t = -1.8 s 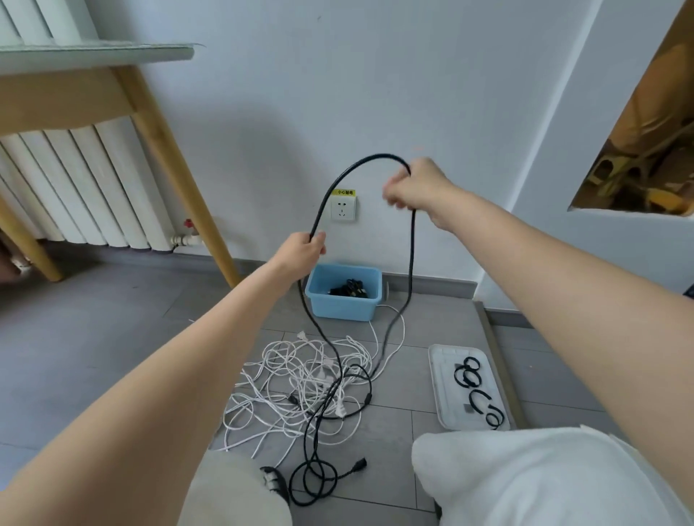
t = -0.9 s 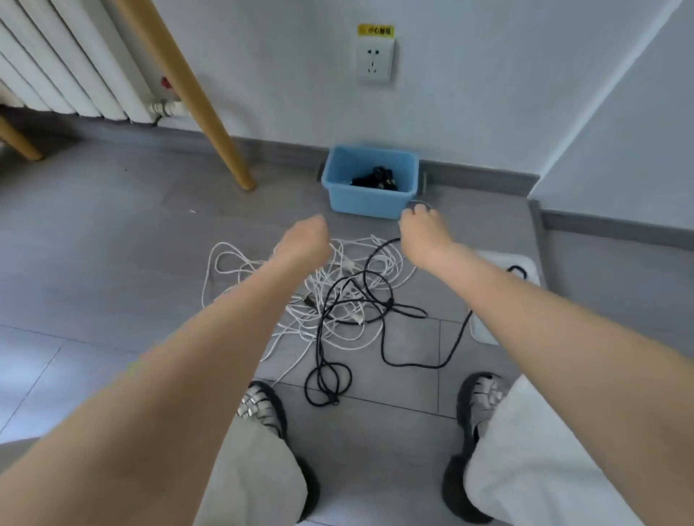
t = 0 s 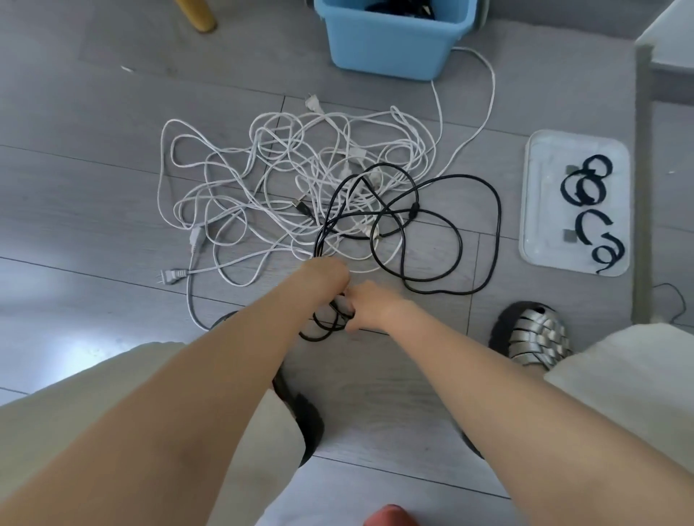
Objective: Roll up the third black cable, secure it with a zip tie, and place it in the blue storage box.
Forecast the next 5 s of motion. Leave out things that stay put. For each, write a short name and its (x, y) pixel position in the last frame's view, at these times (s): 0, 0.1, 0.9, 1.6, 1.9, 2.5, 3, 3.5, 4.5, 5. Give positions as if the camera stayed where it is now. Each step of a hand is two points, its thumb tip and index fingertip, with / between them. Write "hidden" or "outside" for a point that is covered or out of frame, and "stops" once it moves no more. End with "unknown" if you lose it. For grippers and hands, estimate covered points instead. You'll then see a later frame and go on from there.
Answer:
black cable: (380, 239) (377, 239) (384, 242) (530, 177) (538, 117) (632, 103) (445, 80) (353, 99) hidden hidden
left hand: (327, 285)/(334, 280) (315, 286)/(324, 284) (358, 234)/(354, 219) outside/(512, 63) outside outside unknown
right hand: (350, 323)/(347, 299) (353, 317)/(339, 293) (377, 207)/(368, 206) unknown

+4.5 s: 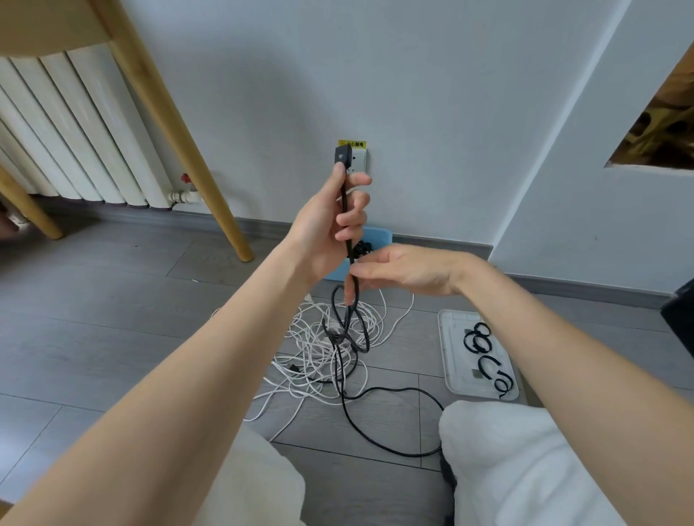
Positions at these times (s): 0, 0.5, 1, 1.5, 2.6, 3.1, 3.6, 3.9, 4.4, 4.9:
black cable: (349, 320) (380, 309) (355, 296) (347, 302) (359, 298) (347, 309) (347, 306) (367, 297) (360, 284) (379, 294)
left hand: (343, 166)/(368, 180) (378, 272)/(405, 306) (289, 216)/(315, 223) (306, 176)/(325, 186) (311, 176)/(336, 188) (282, 152)/(303, 168) (369, 246)/(392, 278) (347, 263)/(371, 284) (319, 193)/(351, 196) (328, 182)/(357, 179)
right hand: (347, 272)/(348, 300) (391, 263)/(406, 259) (337, 229)/(348, 234) (340, 296)/(335, 302) (321, 288)/(361, 295) (321, 280)/(328, 290) (360, 249)/(365, 258) (381, 230)/(386, 230) (336, 222)/(336, 240) (342, 261)/(349, 286)

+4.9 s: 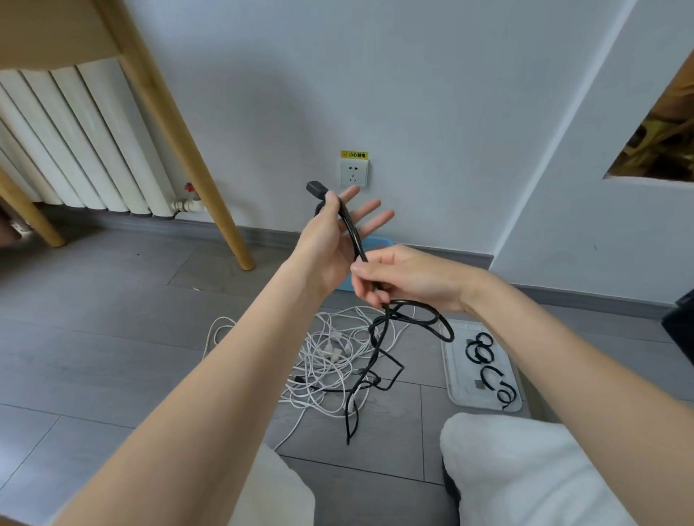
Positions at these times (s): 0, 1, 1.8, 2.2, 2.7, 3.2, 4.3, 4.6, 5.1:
black cable: (385, 304) (354, 304) (361, 285) (354, 297) (318, 289) (315, 266) (346, 235) (328, 230) (321, 232)
left hand: (334, 193)/(362, 189) (330, 298)/(340, 300) (338, 182)/(365, 178) (369, 249)/(405, 272) (303, 257)/(308, 283) (283, 197)/(314, 216) (320, 145)/(367, 154) (294, 145)/(343, 154) (302, 155)/(349, 156)
right hand: (349, 270)/(355, 295) (371, 241)/(371, 245) (346, 325)/(343, 333) (377, 271)/(379, 286) (333, 245)/(335, 257) (333, 279)/(322, 282) (347, 310)/(347, 311) (354, 324)/(348, 319) (315, 310)/(313, 327)

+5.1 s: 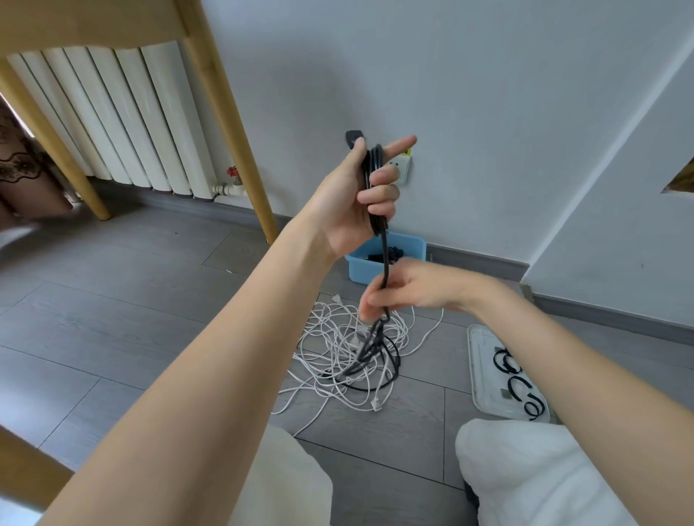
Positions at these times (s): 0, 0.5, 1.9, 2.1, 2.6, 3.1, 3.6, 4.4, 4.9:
black cable: (381, 222) (376, 286) (379, 240) (379, 240) (367, 237) (383, 238) (386, 235) (350, 246) (379, 237)
left hand: (370, 144)/(420, 148) (405, 249)/(430, 287) (363, 171)/(393, 189) (345, 179)/(380, 201) (307, 182)/(348, 194) (363, 172)/(393, 182) (368, 158)/(412, 162) (337, 180)/(376, 186) (365, 162)/(409, 170)
right hand: (365, 299)/(362, 317) (404, 266)/(413, 265) (417, 243)/(406, 240) (453, 236)/(437, 233) (489, 210)/(468, 202) (409, 231)/(392, 229) (394, 314)/(392, 321) (384, 290)/(373, 274) (367, 264)/(381, 270)

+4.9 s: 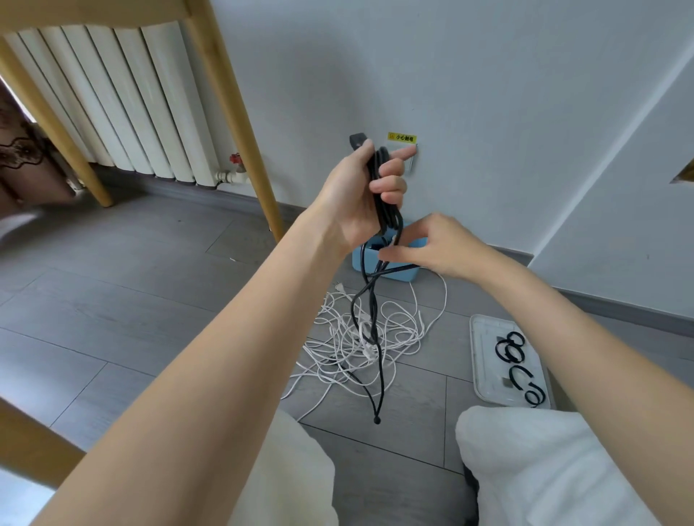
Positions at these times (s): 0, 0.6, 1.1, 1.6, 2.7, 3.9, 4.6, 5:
black cable: (385, 222) (375, 206) (414, 259) (396, 280) (363, 203) (381, 234) (395, 226) (388, 228)
left hand: (373, 146)/(417, 155) (332, 146)/(363, 150) (450, 194)/(487, 234) (435, 258)/(435, 290) (339, 151)/(367, 161) (376, 161)/(415, 173) (386, 157)/(420, 165) (370, 159)/(392, 158)
right hand: (373, 249)/(387, 257) (419, 223)/(414, 245) (404, 302)/(424, 309) (412, 246)/(408, 237) (466, 238)/(439, 242) (378, 264)/(376, 293) (395, 244)/(401, 268) (377, 236)/(387, 265)

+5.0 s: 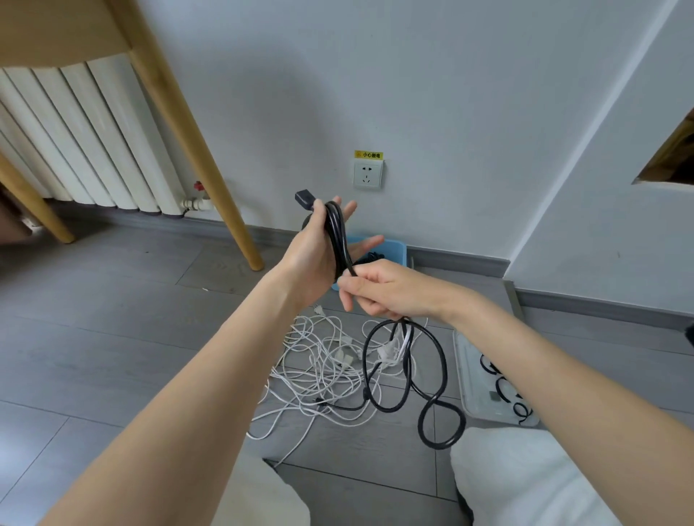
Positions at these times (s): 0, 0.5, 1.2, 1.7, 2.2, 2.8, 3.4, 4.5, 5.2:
black cable: (347, 266) (372, 314) (326, 275) (338, 270) (344, 258) (343, 269) (370, 262) (355, 289) (351, 293)
white power cable with plug: (347, 360) (347, 360) (385, 324) (399, 315) (392, 312) (397, 269) (403, 234) (401, 231) (384, 238)
left hand: (322, 194)/(347, 190) (404, 279)/(434, 315) (318, 259)/(316, 269) (340, 224)/(336, 243) (347, 210)/(371, 249) (352, 236)/(336, 271) (396, 233)/(380, 271) (362, 240)/(375, 270) (361, 242)/(371, 268)
right hand: (335, 278)/(347, 308) (379, 306)/(402, 309) (375, 262)/(369, 280) (388, 242)/(393, 256) (386, 285)/(383, 289) (438, 210)/(445, 220) (447, 144)/(408, 188) (470, 141)/(430, 168) (423, 173)/(387, 211)

